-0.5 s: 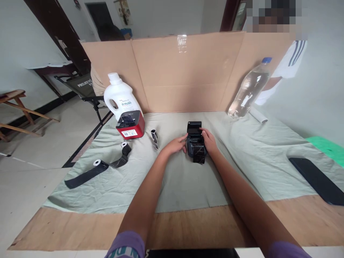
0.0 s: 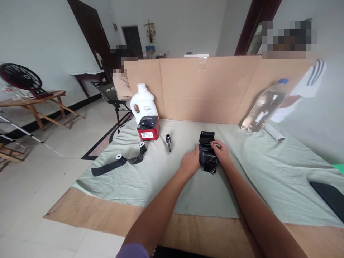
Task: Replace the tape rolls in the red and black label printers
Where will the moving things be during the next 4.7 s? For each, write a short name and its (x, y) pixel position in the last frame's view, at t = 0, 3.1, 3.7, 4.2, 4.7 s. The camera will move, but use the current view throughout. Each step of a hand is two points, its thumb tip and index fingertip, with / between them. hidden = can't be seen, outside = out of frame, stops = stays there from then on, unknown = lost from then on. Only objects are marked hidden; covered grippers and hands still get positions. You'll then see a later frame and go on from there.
black tape roll with white core: (207, 148) hidden (157, 140) stops
black tape roll with white core: (143, 147) (142, 137) (199, 136) (200, 137) (203, 138)
left hand: (199, 159)/(199, 147) (206, 173)/(201, 155) (197, 161)/(198, 154) (203, 142)/(197, 130) unknown
right hand: (211, 143)/(209, 144) (144, 140)/(147, 136) (199, 138)/(194, 132) (206, 138)/(202, 127) (205, 139)/(203, 133)

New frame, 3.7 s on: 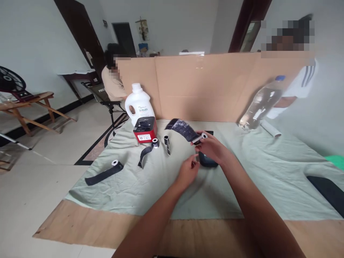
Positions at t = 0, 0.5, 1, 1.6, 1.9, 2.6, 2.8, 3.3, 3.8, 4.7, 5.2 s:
black label printer: (207, 156) (207, 156) (207, 156) (210, 158) (209, 156) (208, 157) (209, 157) (209, 157) (218, 149) (271, 145) (271, 145)
black tape roll with white core: (200, 138) (201, 138) (204, 139) (206, 146) (204, 148) hidden hidden hidden hidden hidden hidden
left hand: (198, 163)/(199, 155) (204, 144)/(197, 131) unknown
right hand: (200, 140)/(194, 134) (207, 140)/(202, 128) (206, 140)/(203, 134) (213, 145)/(206, 143) (210, 147)/(205, 145) (212, 149)/(208, 149) (208, 148)/(205, 142) (206, 148)/(206, 142) (214, 150)/(222, 140) (246, 135)/(266, 122) unknown

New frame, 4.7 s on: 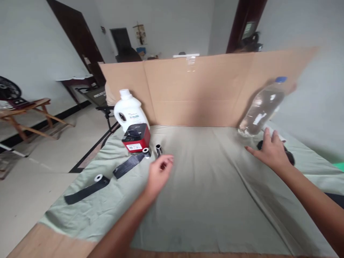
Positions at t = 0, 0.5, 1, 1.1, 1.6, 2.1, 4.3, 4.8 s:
red label printer with black lid: (137, 138) (137, 138) (127, 131) (138, 135) (202, 161) (202, 163) stops
black tape roll with white core: hidden hidden hidden hidden hidden hidden (200, 150) (132, 169)
left hand: (170, 159)/(172, 159) (127, 136)/(130, 138) (116, 135)/(123, 136) (123, 137)/(131, 139) (198, 169)/(190, 155) (195, 171)/(187, 155) (193, 174)/(192, 167) (194, 174)/(192, 166)

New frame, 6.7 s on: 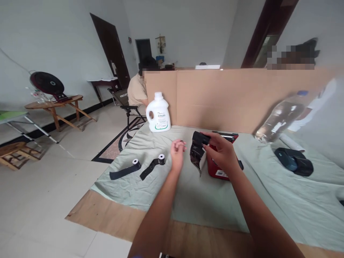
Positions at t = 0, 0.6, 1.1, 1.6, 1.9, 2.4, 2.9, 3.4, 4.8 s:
red label printer with black lid: (223, 161) (223, 161) (223, 161) (223, 161) (225, 161) (224, 158) (224, 159) (224, 160) (212, 153)
black tape roll with white core: (200, 139) (219, 137) (232, 147) (223, 156) (226, 156) (228, 155) hidden hidden hidden
right hand: (204, 145)/(202, 135) (222, 145)/(216, 135) (234, 148)/(227, 145) (224, 153)/(220, 150) (224, 152)/(222, 152) (240, 139)/(235, 142) (240, 149)/(234, 147) (237, 157)/(234, 146) (213, 170)/(224, 146)

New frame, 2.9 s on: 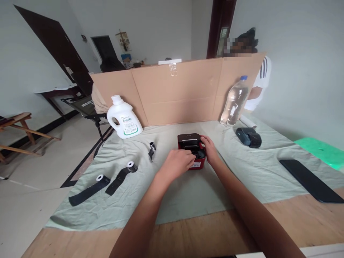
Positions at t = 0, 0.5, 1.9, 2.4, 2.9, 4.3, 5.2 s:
black label printer: (248, 137) (248, 137) (248, 137) (248, 137) (248, 137) (190, 154) (191, 154)
red label printer with black lid: (191, 150) (192, 150) (179, 147) (129, 136) (130, 139) stops
left hand: (193, 159)/(191, 164) (192, 160)/(189, 165) (164, 146)/(166, 136) (117, 134)/(119, 128) (110, 140)/(110, 134) (200, 189)/(202, 177) (179, 160)/(182, 149)
right hand: (201, 137)/(199, 136) (201, 145)/(199, 136) (179, 164)/(185, 139) (131, 145)/(132, 131) (139, 151)/(138, 139) (183, 156)/(190, 145) (199, 142)/(197, 138)

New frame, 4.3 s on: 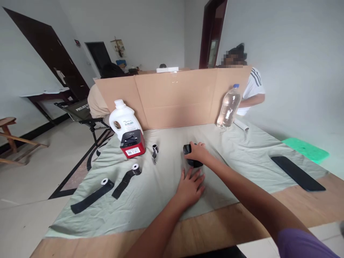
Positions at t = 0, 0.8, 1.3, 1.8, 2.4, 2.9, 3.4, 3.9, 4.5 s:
left hand: (205, 187)/(206, 175) (183, 161)/(184, 151) (182, 161)/(186, 153) (182, 160)/(185, 153) (181, 161)/(187, 153) (182, 161)/(188, 156) (183, 158)/(186, 144) (191, 148)/(193, 144) (183, 136)/(185, 137)
right hand: (186, 156)/(192, 147) (201, 143)/(197, 140) stops

